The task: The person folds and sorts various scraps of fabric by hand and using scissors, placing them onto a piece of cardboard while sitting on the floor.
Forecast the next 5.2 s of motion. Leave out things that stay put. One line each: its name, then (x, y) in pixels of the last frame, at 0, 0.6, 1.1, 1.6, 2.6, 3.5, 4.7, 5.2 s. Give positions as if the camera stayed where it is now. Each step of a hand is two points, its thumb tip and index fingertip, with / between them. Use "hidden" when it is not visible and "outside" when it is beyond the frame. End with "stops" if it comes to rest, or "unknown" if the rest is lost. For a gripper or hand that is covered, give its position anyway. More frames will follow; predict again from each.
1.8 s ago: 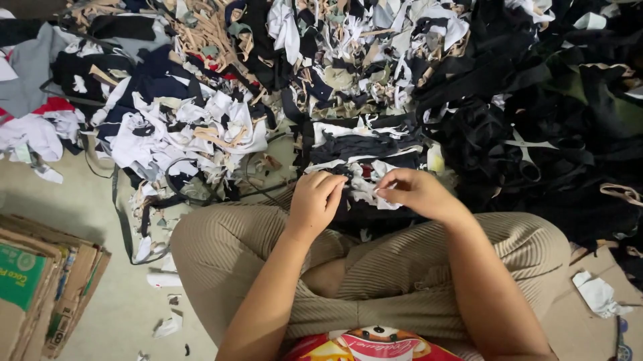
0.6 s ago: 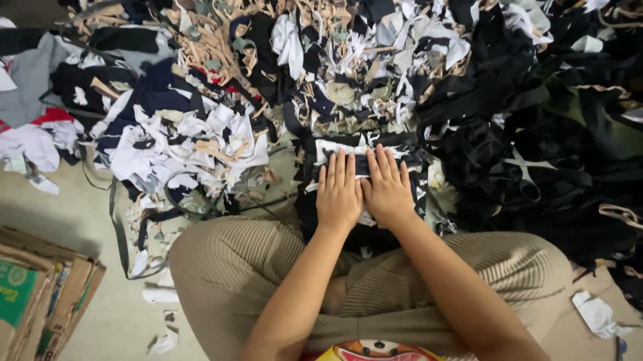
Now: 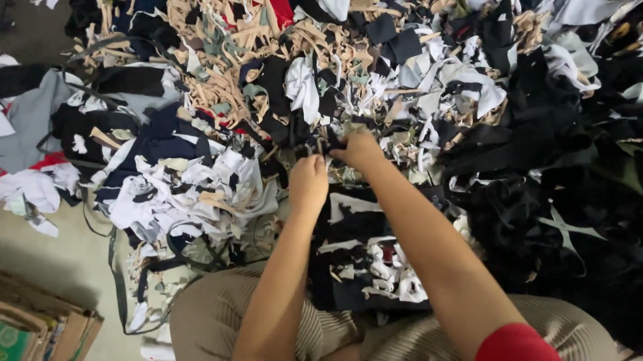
navy fabric strip: (330, 143) (370, 135) (377, 125) (454, 166) (457, 299) (382, 296) stops
white fabric strip: hidden (380, 161) (380, 161) (380, 161) (380, 161) (380, 161) (380, 161) (363, 158)
left hand: (321, 157)/(323, 158) (341, 122)/(359, 120) (315, 123)/(311, 133) (450, 212)/(443, 155) (407, 311)/(410, 288) (322, 298)/(309, 285) (373, 253)/(362, 221) (348, 147)/(350, 144)
right hand: (329, 150)/(345, 141) (398, 146)/(398, 116) (430, 114)/(437, 101) (496, 153)/(481, 137) (514, 320)/(525, 311) (456, 299)/(457, 284) (382, 240)/(404, 210) (368, 165)/(380, 151)

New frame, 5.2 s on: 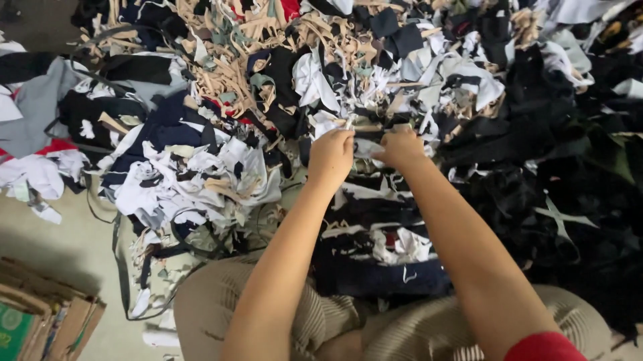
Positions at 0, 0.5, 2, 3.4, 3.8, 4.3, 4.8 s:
white fabric strip: (366, 148) (394, 104) (398, 277) (420, 295) (415, 271) stops
left hand: (353, 135)/(354, 132) (347, 122)/(364, 144) (323, 243)/(317, 226) (366, 227)/(360, 198) (389, 241)/(392, 213) (392, 233)/(395, 204) (445, 219)/(447, 203)
right hand: (371, 156)/(382, 143) (392, 83)/(400, 91) (448, 236)/(454, 226) (452, 225)/(450, 196) (391, 233)/(398, 204) (393, 225)/(402, 195) (525, 143)/(536, 142)

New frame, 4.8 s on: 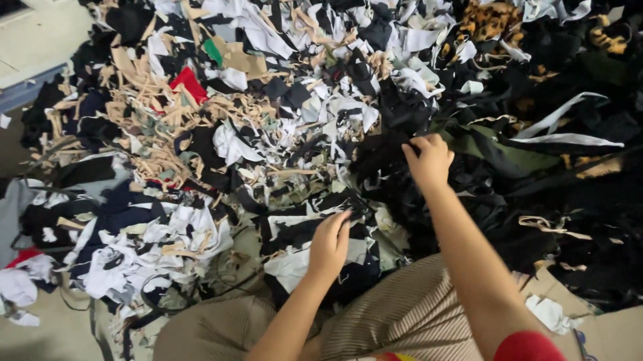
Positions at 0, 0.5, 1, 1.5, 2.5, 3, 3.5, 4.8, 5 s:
black-handled scissors: (447, 198) (446, 200) (446, 205) (446, 203) (426, 208) (388, 212) (388, 214) (399, 217) (403, 211)
black fabric strip: (394, 155) (383, 199) (370, 204) (376, 226) (368, 216) (358, 235) (374, 231) (397, 224) (404, 225)
left hand: (350, 224)/(351, 211) (381, 193)/(372, 176) (356, 197)/(352, 190) (370, 218)/(369, 209) (365, 203)/(355, 192) (361, 221)/(353, 200) (380, 203)/(374, 204) (399, 208)/(393, 210) (409, 212)/(402, 215)
right hand: (404, 148)/(412, 144) (448, 219)/(459, 208) (443, 224)/(455, 215) (462, 215)/(466, 193) (438, 220)/(430, 220) (402, 219)/(382, 223) (408, 222)/(387, 222) (430, 226)/(396, 221) (441, 220)/(397, 218)

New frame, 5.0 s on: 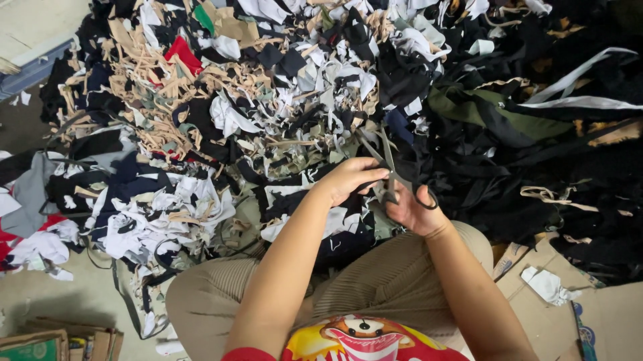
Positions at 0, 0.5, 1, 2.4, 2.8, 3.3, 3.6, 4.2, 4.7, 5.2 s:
black-handled scissors: (392, 175) (426, 150) (455, 137) (317, 177) (327, 162) (425, 103) (437, 108) (403, 148) (392, 152) (392, 152)
black fabric strip: (372, 183) (398, 177) (365, 163) (291, 199) (295, 193) stops
angular black fabric piece: hidden hidden hidden hidden hidden (398, 75) (402, 78) (366, 117) (321, 183) (315, 224)
left hand: (389, 174)/(383, 177) (415, 155)/(410, 158) (357, 146)/(354, 141) (260, 195)/(259, 193) (306, 161)/(306, 157) (405, 103)/(404, 96) (407, 97)/(403, 99) (372, 90)/(353, 88) (302, 175)/(297, 165) (286, 224)/(283, 219)
right hand: (427, 183)/(385, 182) (457, 165)/(416, 159) (473, 156)/(443, 157) (317, 190)/(319, 174) (330, 175)/(333, 159) (416, 112)/(430, 97) (426, 119)/(440, 108) (408, 165)/(413, 163) (373, 160)/(367, 141) (356, 195)/(361, 192)

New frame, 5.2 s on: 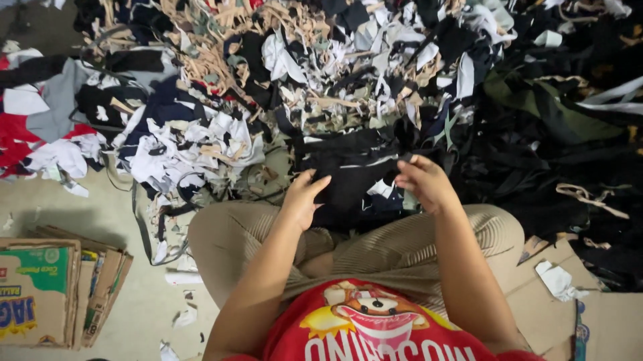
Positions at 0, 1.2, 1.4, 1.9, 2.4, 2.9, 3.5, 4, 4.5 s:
angular black fabric piece: (354, 186) (335, 195) (333, 199) (334, 177) (336, 161) (342, 165) (331, 163) stops
left hand: (326, 179)/(321, 175) (308, 204)/(303, 200) (308, 217)/(300, 209) (319, 171)/(318, 162) (309, 155)/(302, 153) (340, 182)/(333, 156) (362, 180)/(358, 152) (410, 172)/(413, 158) (465, 162)/(469, 158)
right hand: (399, 165)/(403, 164) (352, 178)/(352, 171) (345, 181)/(348, 176) (358, 172)/(356, 171) (359, 169)/(362, 163) (353, 173)/(352, 167) (420, 168)/(440, 143) (457, 162)/(449, 161) (531, 129)/(532, 112)

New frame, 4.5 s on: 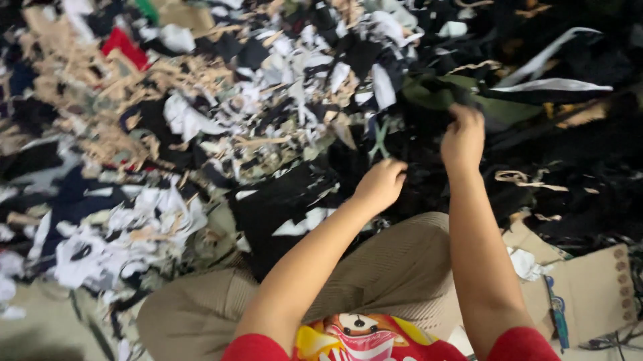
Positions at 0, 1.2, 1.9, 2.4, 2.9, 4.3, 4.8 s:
dark charcoal fabric piece: (457, 103) (481, 133) (380, 200) (300, 205) (296, 212) (297, 211) (291, 211)
olive green fabric strip: (472, 103) (445, 90) (390, 125) (402, 141) stops
left hand: (403, 175)/(406, 169) (443, 100)/(431, 74) (375, 233)/(380, 205) (276, 244)/(292, 207) (254, 235)/(255, 225) (292, 225)/(270, 199) (288, 229)/(272, 206)
right hand: (457, 124)/(453, 106) (508, 117)/(508, 108) (389, 163)/(376, 140) (291, 172)/(282, 182) (326, 205)/(327, 195) (300, 223)/(302, 194) (295, 212)/(292, 187)

